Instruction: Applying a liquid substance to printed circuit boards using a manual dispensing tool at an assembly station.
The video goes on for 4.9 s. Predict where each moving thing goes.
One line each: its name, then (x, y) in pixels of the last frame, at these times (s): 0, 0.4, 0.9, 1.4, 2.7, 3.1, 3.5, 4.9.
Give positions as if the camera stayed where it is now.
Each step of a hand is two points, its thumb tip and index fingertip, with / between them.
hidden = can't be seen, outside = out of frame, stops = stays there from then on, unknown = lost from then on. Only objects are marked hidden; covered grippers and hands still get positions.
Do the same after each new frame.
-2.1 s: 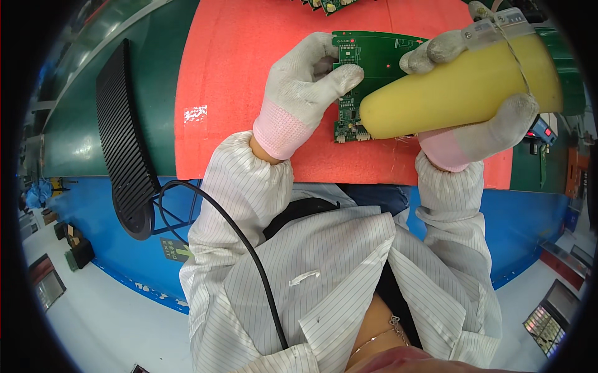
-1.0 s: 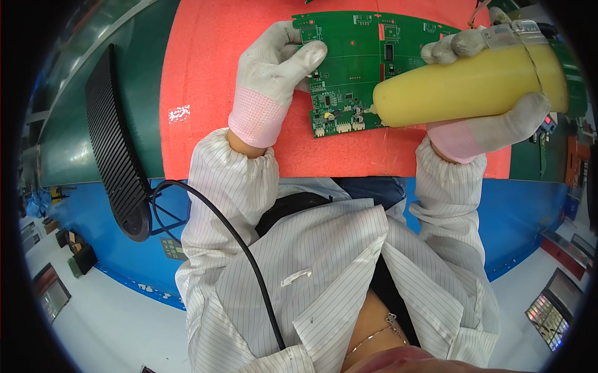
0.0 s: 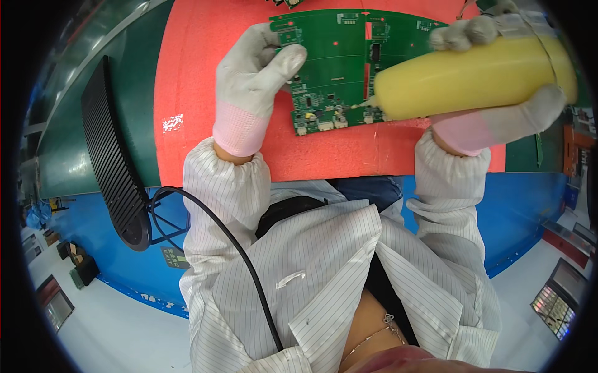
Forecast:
green circuit board panel: (416, 65) (411, 63) (411, 62) (405, 67) (404, 65) (398, 63) (396, 63) (381, 60)
yellow glue squeeze bottle: (478, 78) (484, 75) (484, 76) (495, 89) (520, 97) (507, 89) (505, 86) (511, 95)
left hand: (304, 48)/(296, 36) (289, 45)/(279, 33) (288, 47)/(277, 33) (271, 43)/(269, 35) (254, 42)/(249, 33) (246, 43)/(242, 35) (245, 44)/(241, 36) (228, 45)/(230, 41)
right hand: (559, 115)/(516, 30) (545, 107)/(502, 35) (550, 105)/(505, 32) (552, 118)/(521, 55) (574, 132)/(551, 66) (559, 116)/(523, 61) (555, 111)/(519, 58) (557, 121)/(531, 68)

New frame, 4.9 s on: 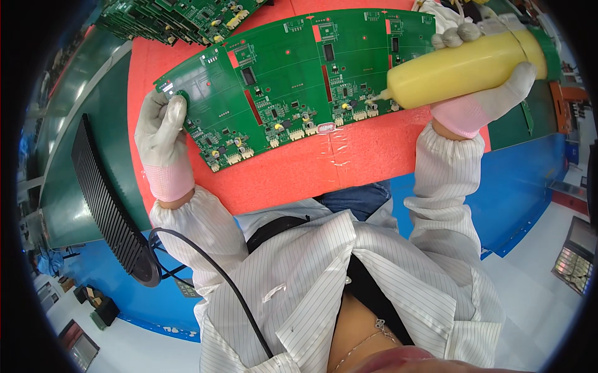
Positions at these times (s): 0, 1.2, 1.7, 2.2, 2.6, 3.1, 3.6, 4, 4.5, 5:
green circuit board panel: (323, 71) (301, 73) (299, 73) (300, 72) (312, 71) (335, 62) (332, 57) (333, 56) (338, 51) (339, 53)
yellow glue squeeze bottle: (472, 68) (491, 76) (499, 83) (500, 83) (500, 83) (375, 86) (350, 92) (368, 91) (377, 97) (385, 92)
left hand: (173, 99)/(178, 92) (157, 108)/(164, 96) (162, 104)/(165, 94) (163, 103)/(166, 94) (167, 103)/(170, 96) (233, 81)/(228, 69) stops
right hand: (532, 82)/(487, 30) (544, 92)/(506, 35) (543, 96)/(513, 48) (543, 94)/(514, 50) (553, 105)/(525, 53) (520, 113)/outside (465, 91)/outside (482, 95)/(366, 2) (482, 123)/(393, 23) (488, 114)/(401, 19)

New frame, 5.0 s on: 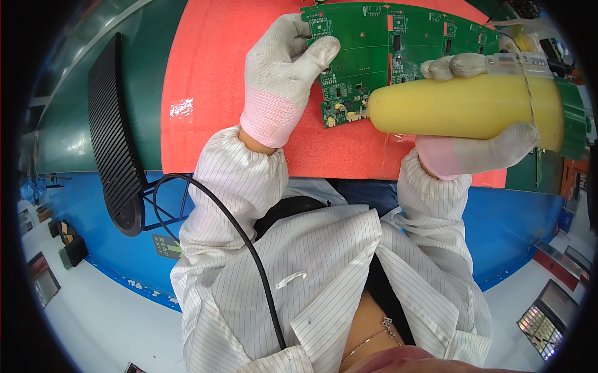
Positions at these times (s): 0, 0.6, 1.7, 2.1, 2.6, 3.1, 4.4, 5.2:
yellow glue squeeze bottle: (472, 107) (479, 110) (485, 111) (501, 117) (497, 117) (511, 119) stops
right hand: (533, 150)/(507, 66) (535, 144)/(512, 78) (540, 132)/(515, 77) (548, 149)/(538, 88) (543, 149)/(528, 88) (552, 145)/(542, 96) (546, 137)/(533, 94) (545, 133)/(537, 99)

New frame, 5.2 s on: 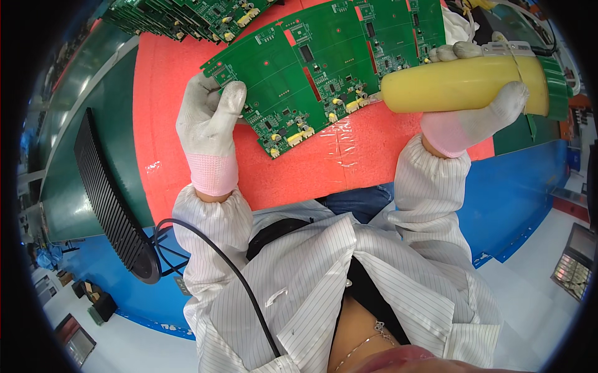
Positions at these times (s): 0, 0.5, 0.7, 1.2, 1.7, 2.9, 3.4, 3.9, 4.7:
green circuit board panel: (371, 48) (371, 49) (359, 54) (355, 53) (355, 52) (345, 54) stops
yellow glue squeeze bottle: (470, 86) (472, 88) (486, 88) (476, 85) (486, 87) (488, 84) stops
left hand: (239, 84)/(229, 77) (237, 84)/(228, 77) (220, 88)/(212, 80) (211, 88)/(205, 78) (208, 90)/(202, 79) (196, 95)/(193, 82) stops
right hand: (514, 87)/(492, 51) (521, 93)/(494, 53) (541, 106)/(507, 49) (529, 99)/(503, 39) (539, 105)/(513, 46) (519, 92)/(492, 58) (469, 62)/(493, 76) (466, 56)/(492, 69) (491, 67)/(500, 71)

